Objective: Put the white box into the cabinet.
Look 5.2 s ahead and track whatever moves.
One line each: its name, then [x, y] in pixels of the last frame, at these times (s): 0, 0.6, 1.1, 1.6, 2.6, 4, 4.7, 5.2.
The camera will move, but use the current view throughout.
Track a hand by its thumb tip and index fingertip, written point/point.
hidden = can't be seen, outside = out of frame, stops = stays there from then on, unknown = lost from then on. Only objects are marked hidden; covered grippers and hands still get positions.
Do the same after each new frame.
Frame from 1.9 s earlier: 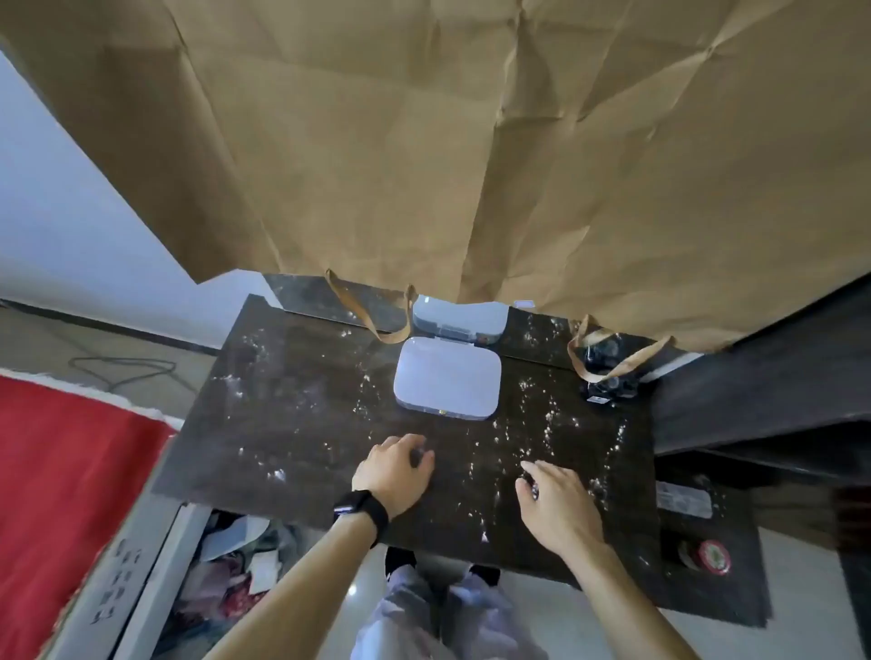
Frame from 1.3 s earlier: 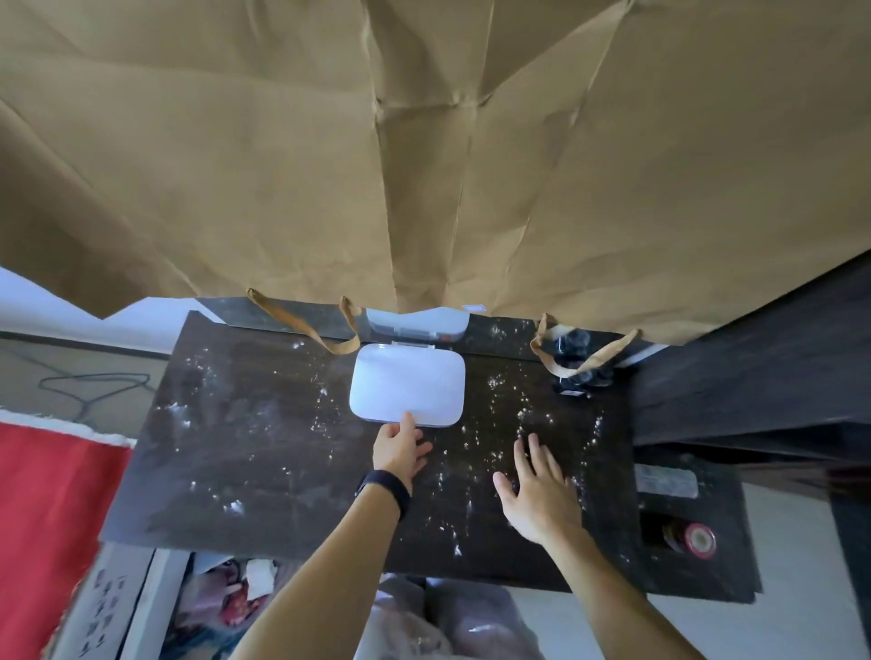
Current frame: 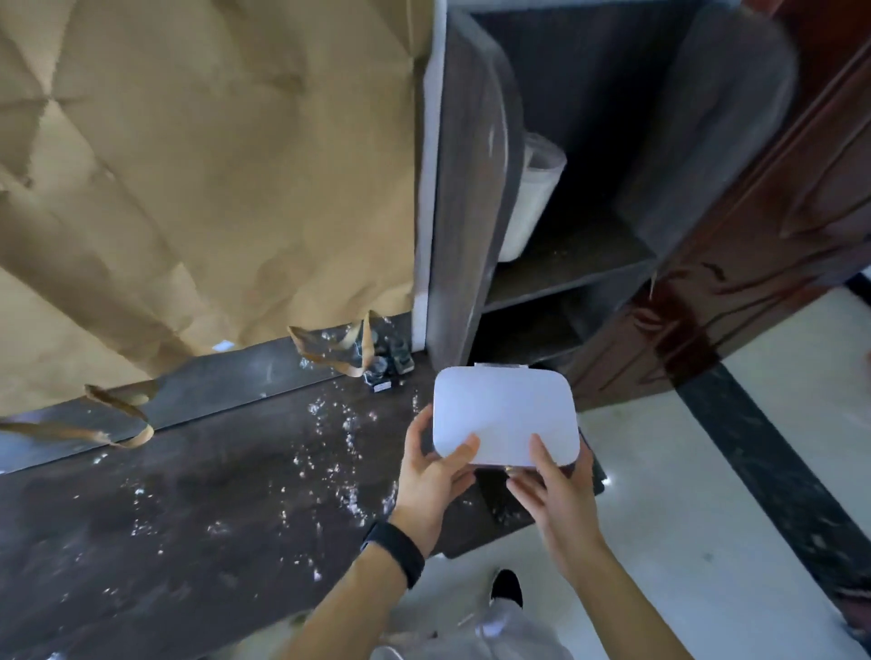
white box: [505, 415] [528, 341] [514, 323] [526, 328] stops
small clear plastic case: [511, 422] [511, 422] [511, 422] [511, 422] [534, 414] [494, 349] [490, 344] [490, 338]
small jar with pink flower lid: [541, 457] [541, 457] [541, 457] [541, 457] [585, 434] [631, 367] [520, 323] [521, 320]
left hand: [477, 443]/[445, 409] [500, 306]/[513, 242] [509, 311]/[503, 243] [537, 471]/[525, 437] [540, 436]/[515, 428] [502, 354]/[476, 376] [485, 357]/[489, 360] [488, 352]/[492, 358]
right hand: [532, 443]/[552, 429] [545, 345]/[553, 339] [524, 323]/[542, 326] [570, 477]/[575, 479] [579, 447]/[584, 415] [625, 387]/[614, 348] [517, 341]/[519, 301] [519, 344]/[523, 311]

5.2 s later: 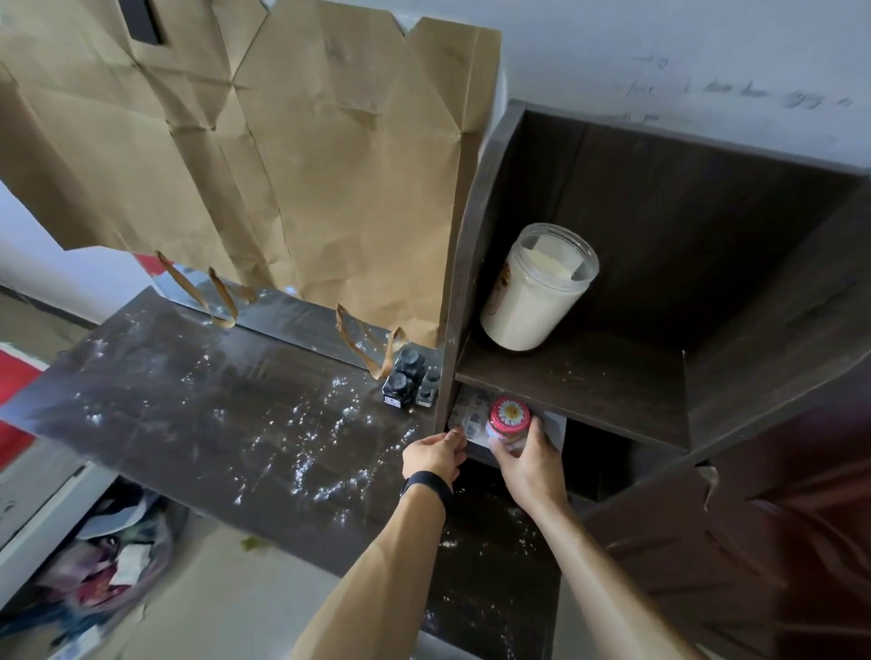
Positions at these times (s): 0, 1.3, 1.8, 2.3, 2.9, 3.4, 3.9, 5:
black ink bottle: [397, 389] [390, 380] [299, 412] [296, 432] [563, 483] [594, 458] [592, 452] hidden
small glass bottle with black cap: [427, 392] [427, 392] [425, 389] [380, 410] [656, 634] outside [691, 649] [587, 450]
left hand: [461, 427]/[462, 435] [403, 395]/[376, 389] [317, 427]/[302, 419] [315, 446]/[304, 435] [586, 503]/[552, 494] [597, 477]/[575, 466] [591, 473]/[592, 469] [470, 491]/[475, 431]
right hand: [491, 440]/[524, 415] [365, 490]/[394, 459] [406, 394]/[438, 404] [366, 406]/[380, 413] [629, 620]/[632, 629] outside [660, 642]/[667, 644] [547, 495]/[572, 447]

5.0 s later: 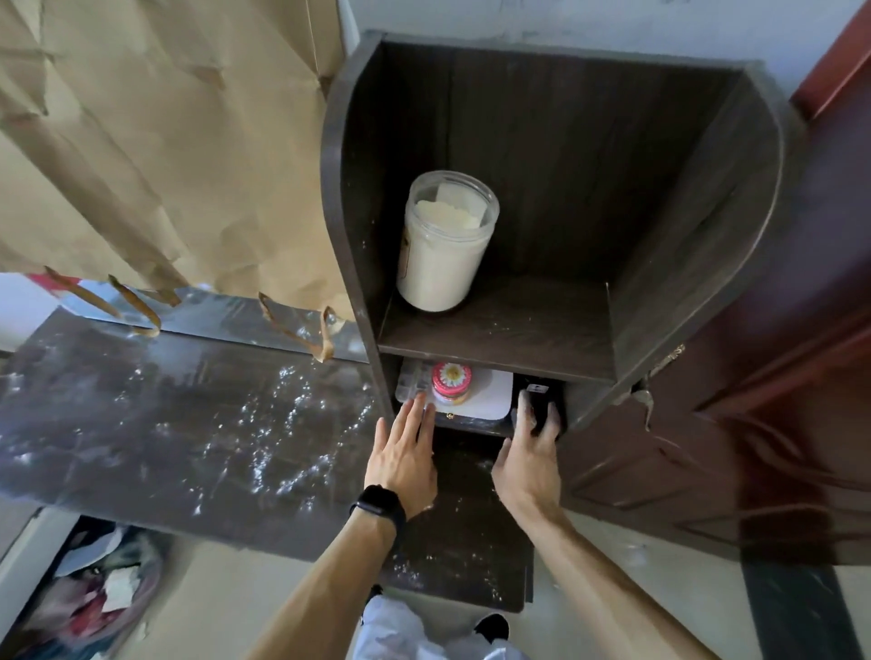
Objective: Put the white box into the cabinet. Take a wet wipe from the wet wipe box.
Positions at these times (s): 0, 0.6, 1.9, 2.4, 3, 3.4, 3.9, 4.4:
right hand: [506, 447]/[524, 397] [520, 461]/[537, 400] unknown

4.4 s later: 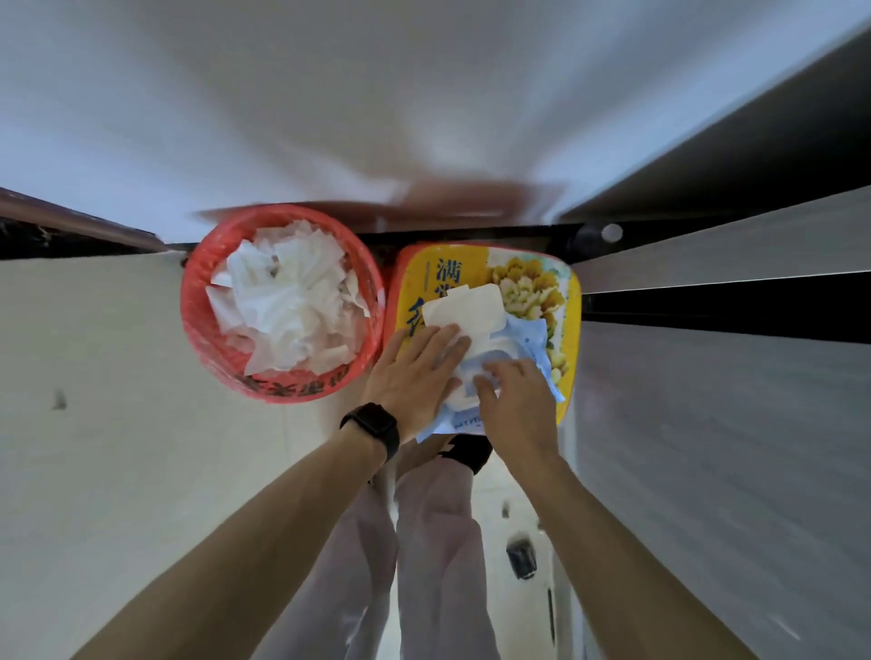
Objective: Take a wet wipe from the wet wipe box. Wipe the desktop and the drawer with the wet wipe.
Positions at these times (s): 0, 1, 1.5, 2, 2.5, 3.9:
blue wet wipe pack with flip lid: [483, 370] [460, 365] [483, 373] [473, 365] hidden hidden
white wet wipe: hidden [623, 422] [699, 531] [737, 549] hidden hidden
left hand: [453, 379]/[459, 338] [435, 394]/[468, 365] [461, 353]/[499, 295] [454, 430]/[466, 376] unknown
right hand: [486, 381]/[483, 379] [706, 474]/[681, 479] [748, 583]/[720, 579] [773, 602]/[764, 621] unknown

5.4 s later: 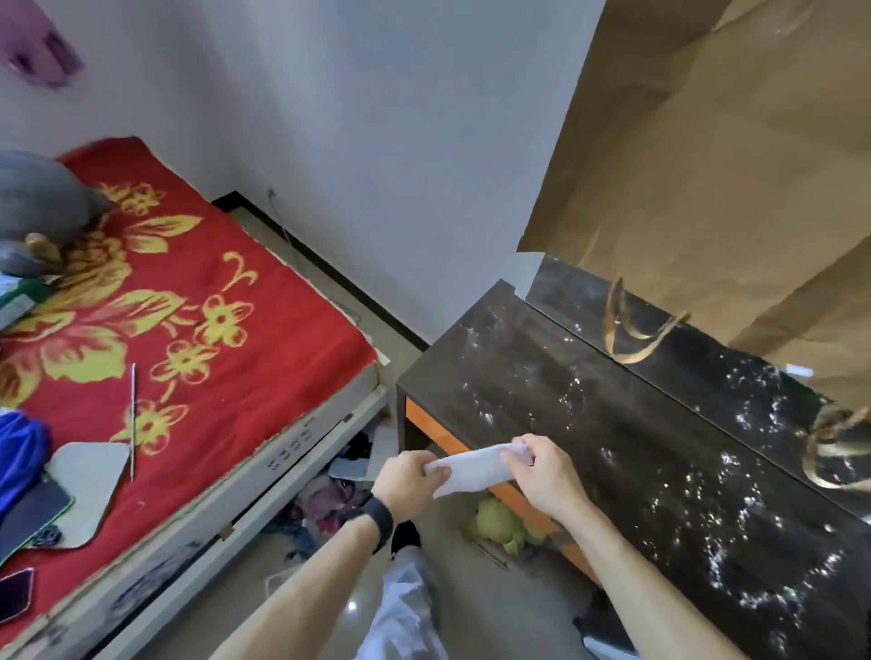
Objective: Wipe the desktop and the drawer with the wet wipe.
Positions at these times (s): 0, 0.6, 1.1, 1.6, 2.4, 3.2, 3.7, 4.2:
white wet wipe: [476, 468] [418, 343] [466, 375] [462, 350] [517, 306] [554, 342] [569, 383] [585, 424]
left hand: [445, 467]/[442, 471] [403, 381]/[390, 350] [406, 397]/[405, 372] [407, 384]/[404, 361] [416, 382]/[412, 357] [428, 376]/[422, 347] [427, 374]/[421, 346] [415, 387]/[410, 359]
right hand: [506, 456]/[510, 461] [413, 358]/[423, 341] [448, 404]/[460, 380] [441, 373]/[456, 356] [495, 318]/[516, 308] [515, 348]/[551, 344] [526, 393]/[566, 383] [541, 435]/[582, 428]

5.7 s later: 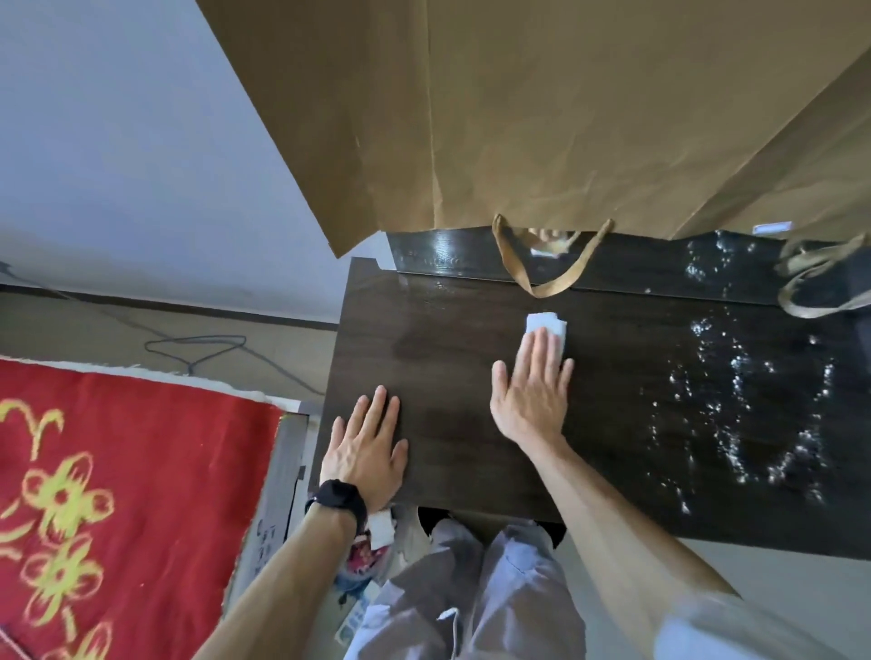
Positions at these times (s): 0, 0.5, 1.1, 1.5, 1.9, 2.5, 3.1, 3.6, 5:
white wet wipe: [546, 333] [625, 311] [698, 307] [728, 307] [783, 311] [739, 327] [511, 428] [602, 421] [659, 444]
left hand: [403, 435]/[393, 392] [408, 434]/[392, 389] [492, 419]/[467, 377] [549, 407]/[510, 371] [581, 408]/[549, 376] [527, 463]/[505, 419] [466, 493]/[462, 445] [425, 504]/[419, 455] [482, 477]/[477, 430]
right hand: [504, 364]/[540, 337] [566, 324]/[609, 312] [639, 317]/[676, 310] [698, 332]/[717, 309] [731, 328]/[765, 316] [696, 347]/[720, 331] [493, 484]/[507, 436] [559, 457]/[594, 425] [618, 476]/[647, 444]

